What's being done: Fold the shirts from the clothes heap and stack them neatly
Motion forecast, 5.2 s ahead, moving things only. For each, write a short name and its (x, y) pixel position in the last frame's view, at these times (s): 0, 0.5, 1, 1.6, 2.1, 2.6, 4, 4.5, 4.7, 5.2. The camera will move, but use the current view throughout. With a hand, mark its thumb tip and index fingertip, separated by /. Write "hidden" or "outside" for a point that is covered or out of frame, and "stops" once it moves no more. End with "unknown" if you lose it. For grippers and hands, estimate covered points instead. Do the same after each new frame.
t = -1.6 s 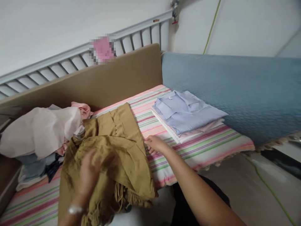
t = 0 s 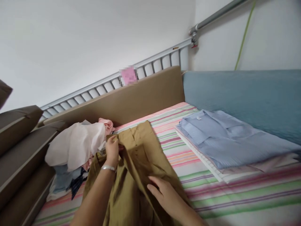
olive green satin shirt: (132, 182) (133, 167) (136, 155) (128, 161) (124, 184) (122, 182) (108, 170) (132, 168) (126, 170) (124, 193)
left hand: (118, 140)/(116, 135) (135, 138)/(133, 133) (143, 130)/(146, 130) (153, 139)/(150, 133) (98, 174)/(96, 168) (94, 190)/(96, 189) (106, 189)/(120, 182) unknown
right hand: (149, 184)/(146, 177) (165, 176)/(163, 165) (169, 179)/(160, 160) (163, 172)/(160, 158) (156, 185)/(155, 169) (151, 175)/(151, 168) unknown

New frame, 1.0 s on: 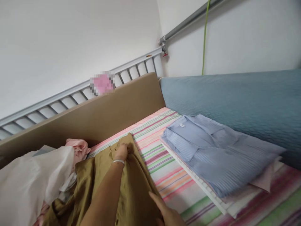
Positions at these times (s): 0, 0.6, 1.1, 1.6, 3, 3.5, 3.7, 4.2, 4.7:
olive green satin shirt: (115, 191) (103, 208) outside outside outside (112, 212) outside outside outside
left hand: (125, 148)/(129, 147) (138, 158)/(134, 151) outside outside outside unknown
right hand: (163, 223)/(148, 191) (153, 219)/(146, 194) outside/(143, 209) outside/(138, 209) unknown

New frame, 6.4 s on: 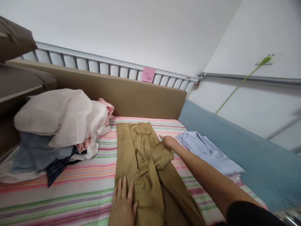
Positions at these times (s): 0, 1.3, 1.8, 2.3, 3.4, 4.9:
olive green satin shirt: (148, 179) (137, 166) (148, 182) (153, 194) (153, 193) (138, 160)
right hand: (162, 141)/(164, 141) (122, 132)/(122, 130) (178, 169)/(175, 165) (200, 225)/(192, 221) (202, 218)/(199, 216) (146, 123)/(146, 124)

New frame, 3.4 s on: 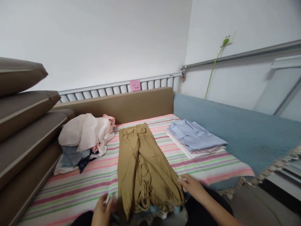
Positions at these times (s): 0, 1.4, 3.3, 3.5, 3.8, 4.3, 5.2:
olive green satin shirt: (143, 169) (139, 153) (143, 164) (141, 158) (139, 152) (142, 164) (144, 167)
right hand: (177, 179)/(177, 179) (141, 125)/(142, 125) (146, 132)/(146, 131) (143, 125)/(144, 123) (150, 127)/(149, 127) (168, 167)/(162, 168) (149, 166)/(148, 158)

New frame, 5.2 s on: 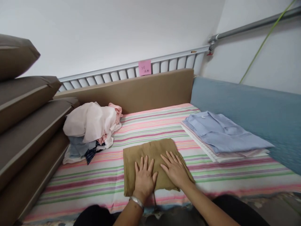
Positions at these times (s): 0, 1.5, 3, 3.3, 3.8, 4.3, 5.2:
olive green satin shirt: (155, 164) (191, 136) (232, 123) (221, 129) (220, 130) (225, 130) (225, 132)
left hand: (157, 171)/(155, 159) (163, 119)/(160, 118) unknown
right hand: (161, 164)/(160, 155) (238, 137)/(224, 131) (255, 133)/(252, 130) (248, 137)/(250, 133) (243, 140)/(245, 139) (237, 143)/(241, 141) (238, 146)/(248, 142)

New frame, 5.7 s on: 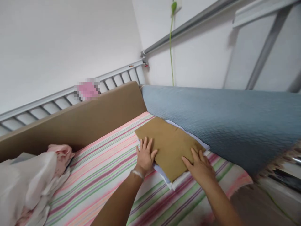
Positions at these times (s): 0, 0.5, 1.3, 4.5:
left hand: (155, 150)/(151, 140) outside outside outside
right hand: (184, 158)/(193, 149) (159, 154)/(159, 144) (151, 182)/(149, 172) outside/(120, 222)

